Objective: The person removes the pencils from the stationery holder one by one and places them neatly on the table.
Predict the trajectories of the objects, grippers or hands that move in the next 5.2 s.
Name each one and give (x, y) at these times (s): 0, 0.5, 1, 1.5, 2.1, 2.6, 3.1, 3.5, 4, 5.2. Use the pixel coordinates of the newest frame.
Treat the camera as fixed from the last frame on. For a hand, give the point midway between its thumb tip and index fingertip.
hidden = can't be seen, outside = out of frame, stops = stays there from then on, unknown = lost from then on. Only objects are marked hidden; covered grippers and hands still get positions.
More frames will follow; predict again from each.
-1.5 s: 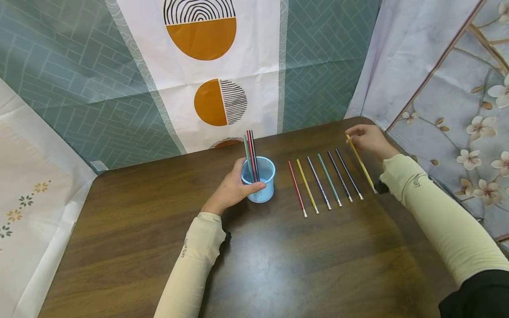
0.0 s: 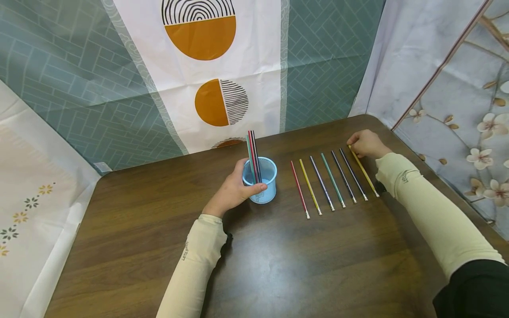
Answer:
yellow pencil: (364, 171) (348, 161) stops
dark blue striped pencil: (256, 159) (256, 159) (256, 159) (256, 159) (256, 159) (264, 152) (264, 149) (267, 148) (271, 144) (300, 128)
right hand: (350, 147) (346, 139) (326, 129) (276, 125) (247, 132) (252, 127) (254, 120) (260, 119) (268, 114) (306, 94)

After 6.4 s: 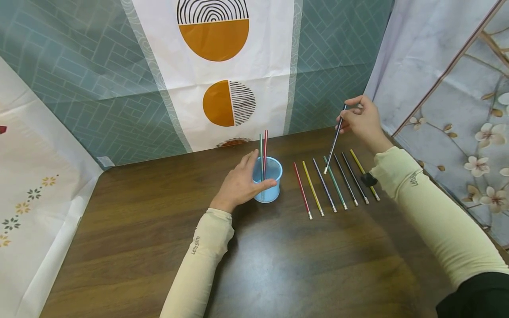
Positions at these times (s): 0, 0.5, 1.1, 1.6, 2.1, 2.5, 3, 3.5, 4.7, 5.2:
dark blue striped pencil: (335, 139) (351, 142) (367, 149) (377, 158) (379, 166) (378, 171) stops
right hand: (342, 107) (355, 111) (365, 119) (369, 130) (368, 140) (365, 146) (361, 149) (362, 148) (362, 137) (331, 127)

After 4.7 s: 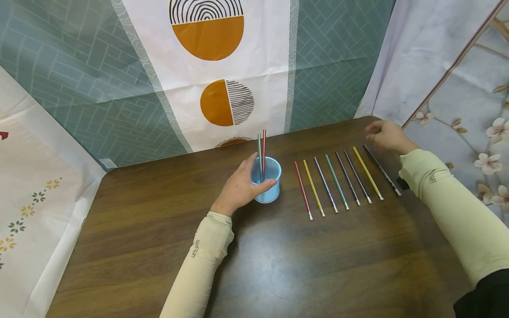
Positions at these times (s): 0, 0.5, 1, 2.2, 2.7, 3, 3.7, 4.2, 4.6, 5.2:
red striped pencil: (264, 158) (264, 158) (264, 158) (260, 158) (257, 160) (256, 160) (268, 153) (271, 150) (275, 147) (291, 137)
right hand: (365, 134) (332, 125) (284, 125) (257, 138) (253, 139) (253, 140) (266, 126) (272, 122) (285, 116) (302, 106)

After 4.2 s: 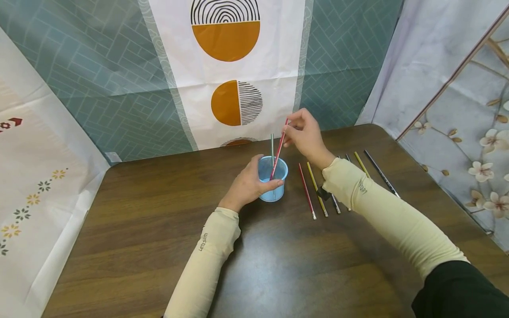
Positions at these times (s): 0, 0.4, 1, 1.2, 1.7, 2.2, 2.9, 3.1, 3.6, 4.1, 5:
red striped pencil: (279, 150) (284, 147) (300, 138) (306, 137) (318, 134) (330, 135) (357, 138) (369, 138) (393, 139) (405, 150) (405, 162)
right hand: (283, 123) (295, 118) (311, 109) (317, 107) (327, 104) (334, 104) (351, 105) (360, 105) (382, 111) (390, 124) (381, 145)

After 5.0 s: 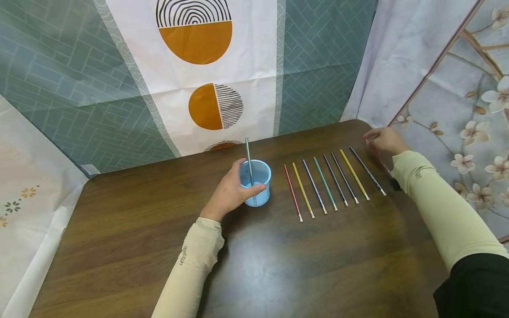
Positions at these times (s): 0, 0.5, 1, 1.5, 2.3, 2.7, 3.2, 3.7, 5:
red striped pencil: (381, 163) (376, 166) (377, 163) (373, 164) (365, 175) stops
teal striped pencil: (251, 170) (251, 170) (251, 170) (251, 170) (251, 170) (251, 170) (251, 170) (248, 171) (258, 148)
right hand: (365, 141) (361, 147) (361, 147) (358, 146) (355, 131) (324, 126) (264, 134) (242, 143) (256, 116)

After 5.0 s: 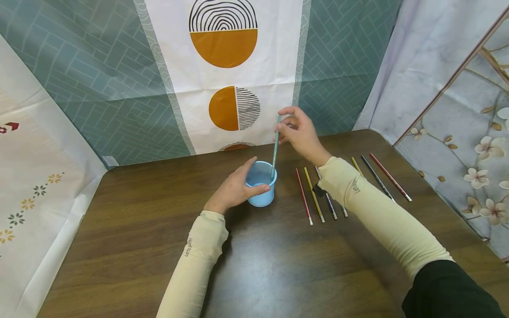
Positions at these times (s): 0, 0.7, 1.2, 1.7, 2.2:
teal striped pencil: (275, 150) (288, 144) (290, 154) (289, 176) (291, 192)
right hand: (275, 119) (292, 110) (293, 124) (288, 146) (284, 163)

